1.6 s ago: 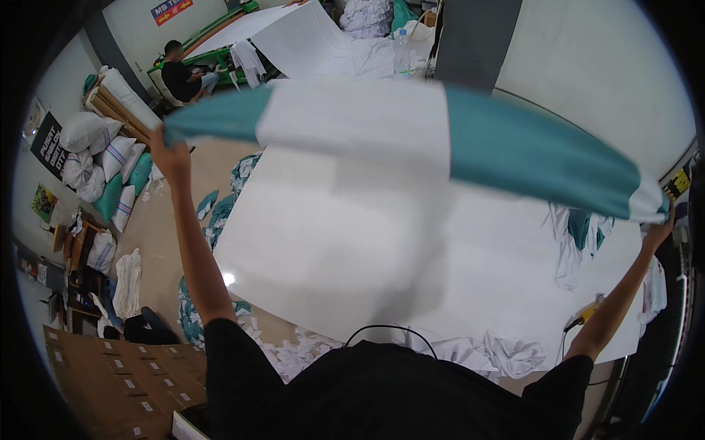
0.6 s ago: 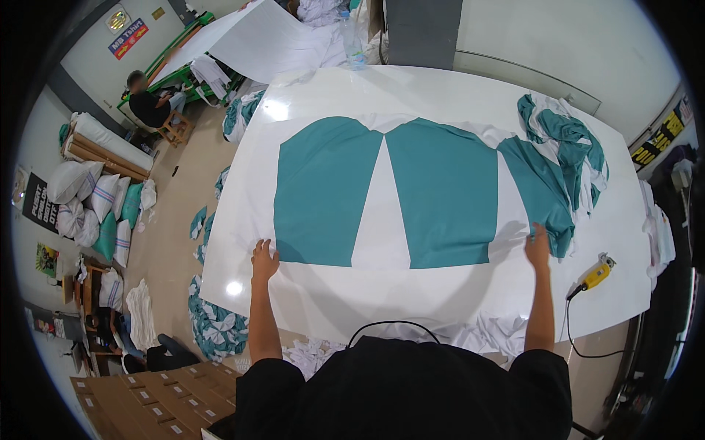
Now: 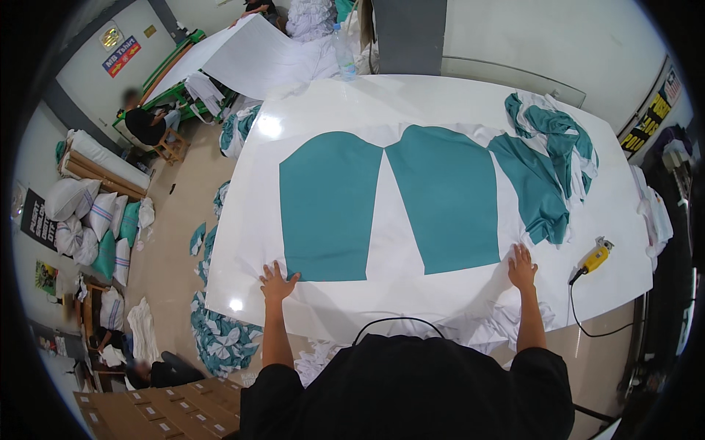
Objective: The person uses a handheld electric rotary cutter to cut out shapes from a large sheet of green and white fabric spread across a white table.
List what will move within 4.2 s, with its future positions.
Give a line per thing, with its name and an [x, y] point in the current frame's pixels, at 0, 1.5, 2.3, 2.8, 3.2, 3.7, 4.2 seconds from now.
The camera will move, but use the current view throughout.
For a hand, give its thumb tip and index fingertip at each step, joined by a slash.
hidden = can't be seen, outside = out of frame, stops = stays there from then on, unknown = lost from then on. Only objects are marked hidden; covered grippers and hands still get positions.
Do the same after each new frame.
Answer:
yellow electric rotary cutter: [595, 257] [585, 285] [396, 328] [389, 313] [390, 313] [389, 305] [386, 277]
large teal and white fabric sheet: [441, 196] [437, 211] stops
left hand: [300, 276]/[274, 262] [474, 338]/[479, 330] [310, 286]/[289, 254] unknown
right hand: [510, 262]/[515, 246] [585, 291]/[578, 291] [395, 350]/[412, 336] [384, 335]/[406, 319] [385, 334]/[407, 318] [383, 326]/[405, 312] [381, 298]/[400, 286]

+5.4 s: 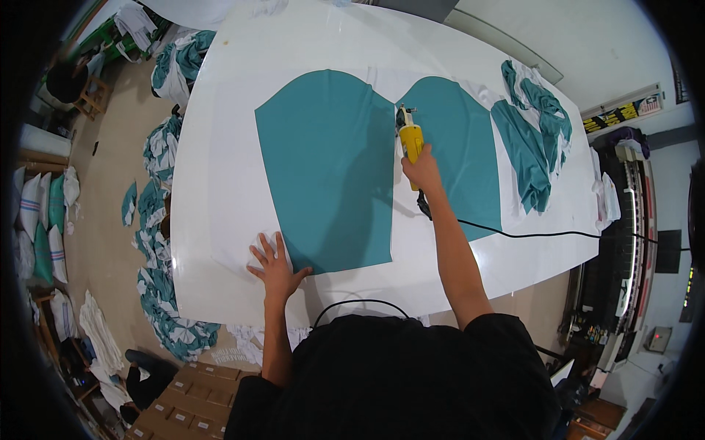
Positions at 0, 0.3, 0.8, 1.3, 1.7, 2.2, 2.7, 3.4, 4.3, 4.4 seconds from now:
yellow electric rotary cutter: [411, 139] [411, 118] [412, 73] [455, 141] [418, 258] [401, 239] [399, 238] [388, 192] [371, 142] [371, 141]
teal sleeve-shaped fabric panel: hidden hidden hidden [301, 180] [295, 207] stops
left hand: [309, 273]/[275, 234] [310, 275]/[275, 235] [288, 282]/[256, 239] [339, 242]/[305, 207] [293, 288]/[262, 239] [295, 289]/[265, 237] [296, 291]/[267, 239] [297, 291]/[267, 239] [297, 297]/[267, 242] [297, 297]/[267, 242]
right hand: [405, 159]/[423, 151] [404, 138]/[423, 128] [405, 86]/[422, 81] [451, 159]/[463, 150] [424, 280]/[437, 259] [403, 264]/[418, 244] [400, 262]/[416, 242] [389, 216]/[405, 199] [384, 165]/[389, 141] [383, 164]/[388, 139]

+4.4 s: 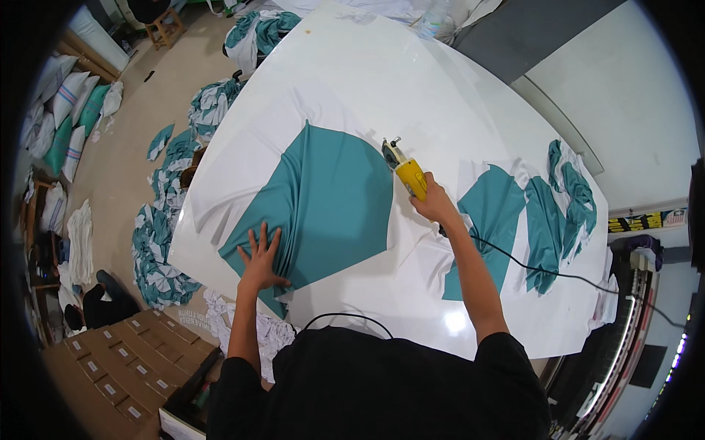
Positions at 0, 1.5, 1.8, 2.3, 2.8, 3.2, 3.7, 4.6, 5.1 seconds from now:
yellow electric rotary cutter: [409, 174] [371, 130] [367, 129] [360, 126] [350, 123] [340, 121] [316, 111] [505, 234] [480, 302]
teal sleeve-shaped fabric panel: [319, 207] hidden [320, 206] [318, 209] [316, 210] [315, 210] [313, 210] [367, 176] [386, 185]
right hand: [412, 199]/[425, 177] [388, 151]/[387, 130] [384, 148]/[380, 125] [377, 144]/[371, 119] [368, 141]/[363, 118] [359, 137]/[357, 119] [331, 129]/[330, 107] [491, 246]/[505, 241] [466, 314]/[474, 309]

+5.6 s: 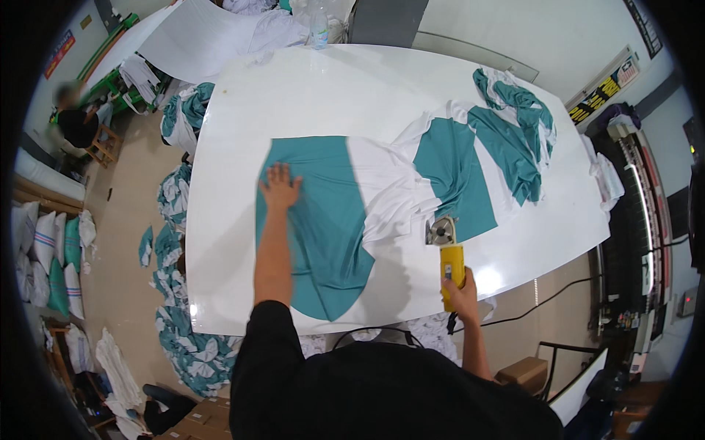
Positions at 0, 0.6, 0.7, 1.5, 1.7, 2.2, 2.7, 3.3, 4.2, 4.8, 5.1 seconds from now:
yellow electric rotary cutter: [451, 261] [400, 266] [396, 273] [370, 291] [369, 288] [349, 257] [325, 221] [300, 182] [280, 156] [299, 154] [330, 183]
teal sleeve-shaped fabric panel: [317, 223] [265, 228] [267, 232] [268, 241] [268, 241] [269, 242] [268, 239] [269, 239] [268, 236] [279, 257] [270, 250]
left hand: [298, 178]/[281, 165] [335, 285]/[305, 245] [328, 294]/[298, 252] [322, 310]/[294, 265] unknown
right hand: [445, 280]/[454, 269] [401, 290]/[414, 271] [400, 297]/[414, 276] [377, 312]/[389, 289] [374, 308]/[386, 286] [357, 280]/[367, 259] [335, 244]/[345, 224] [307, 204]/[319, 182] [284, 176]/[298, 156] [300, 167]/[317, 151] [329, 197]/[341, 189]

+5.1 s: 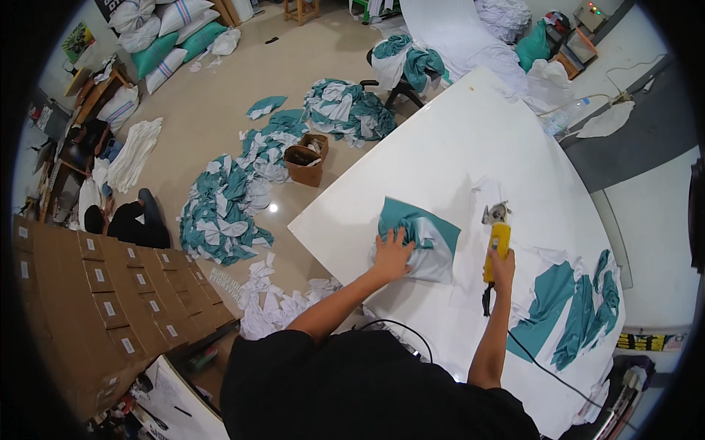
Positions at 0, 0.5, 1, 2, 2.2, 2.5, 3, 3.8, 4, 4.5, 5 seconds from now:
yellow electric rotary cutter: [498, 241] [511, 335] [496, 402] [518, 392] [520, 387] [543, 359] [524, 367] [490, 412] [495, 403] [498, 401] [502, 396]
large teal and white fabric sheet: [573, 310] [573, 310] [561, 314] [549, 314] [542, 306] [552, 308] [544, 316] [534, 324] stops
teal sleeve-shaped fabric panel: [419, 239] [287, 95] hidden hidden hidden hidden hidden hidden hidden hidden hidden
white fabric offcut: [483, 214] [483, 214] [505, 246] [534, 215] stops
left hand: [404, 262]/[412, 247] [349, 160]/[339, 137] [471, 295]/[482, 272] [531, 258]/[533, 241] [508, 215]/[509, 197] [510, 305]/[519, 278] [465, 341]/[489, 301] [452, 356]/[478, 316] unknown
right hand: [491, 250]/[498, 251] [502, 342]/[505, 342] [488, 407]/[487, 409] [510, 399]/[513, 401] [514, 393]/[517, 394] [536, 368]/[542, 367] [515, 378]/[523, 375] [480, 424]/[493, 420] [484, 416]/[498, 412] [488, 413]/[502, 408] [492, 409]/[506, 404]

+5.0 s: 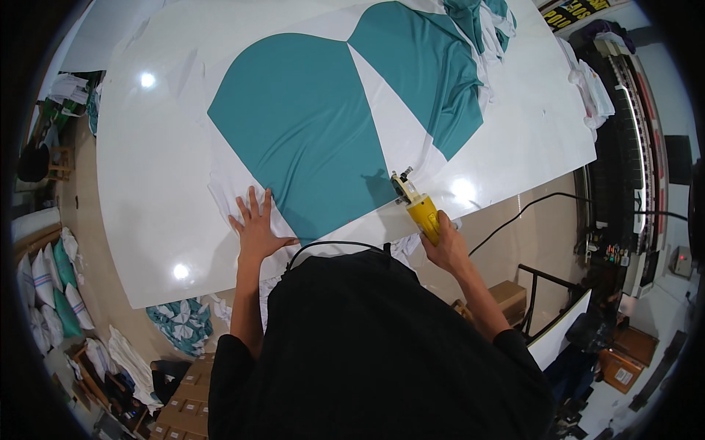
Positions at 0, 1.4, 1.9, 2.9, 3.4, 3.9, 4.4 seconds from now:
yellow electric rotary cutter: [421, 210] [392, 120] [377, 75] [353, 11] [376, 81] [388, 204] [358, 203]
teal sleeve-shaped fabric panel: hidden hidden hidden hidden [248, 156] [242, 187] [240, 187]
right hand: [425, 236]/[440, 213] [396, 145]/[411, 130] [382, 97]/[396, 84] [349, 22]/[369, 12] [380, 102]/[396, 87] [397, 228]/[409, 202] [366, 227]/[378, 204]

